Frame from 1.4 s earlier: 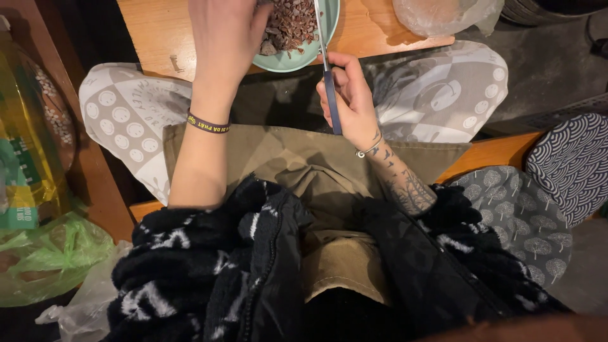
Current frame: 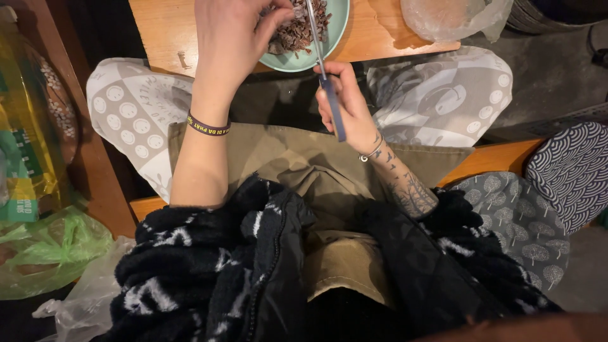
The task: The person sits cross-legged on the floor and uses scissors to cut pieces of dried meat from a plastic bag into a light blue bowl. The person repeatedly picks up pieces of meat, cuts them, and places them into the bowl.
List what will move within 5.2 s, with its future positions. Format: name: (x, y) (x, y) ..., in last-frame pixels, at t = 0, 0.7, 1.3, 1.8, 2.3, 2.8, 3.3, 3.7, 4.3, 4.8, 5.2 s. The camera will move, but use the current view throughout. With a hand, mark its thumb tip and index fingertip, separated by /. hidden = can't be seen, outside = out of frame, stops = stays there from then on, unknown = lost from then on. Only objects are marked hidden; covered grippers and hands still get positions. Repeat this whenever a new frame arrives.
small piece of dried meat: (298, 12) (301, 5) (306, 7) (307, 17) (308, 25) (301, 23) (301, 23) (297, 22) hidden hidden hidden
greyish chunk of dried meat: hidden hidden hidden hidden hidden hidden hidden hidden (269, 38) (298, 17) (303, 21)
left hand: (290, 4)/(284, 11) (294, 2)/(284, 9) (299, 5)/(288, 17) (301, 15)/(291, 31) (303, 22)/(298, 30) (300, 17)/(287, 27) (301, 12)/(288, 21) (304, 12)/(282, 18) (274, 38)/(265, 21) (296, 16)/(293, 12) (302, 22)/(296, 18)

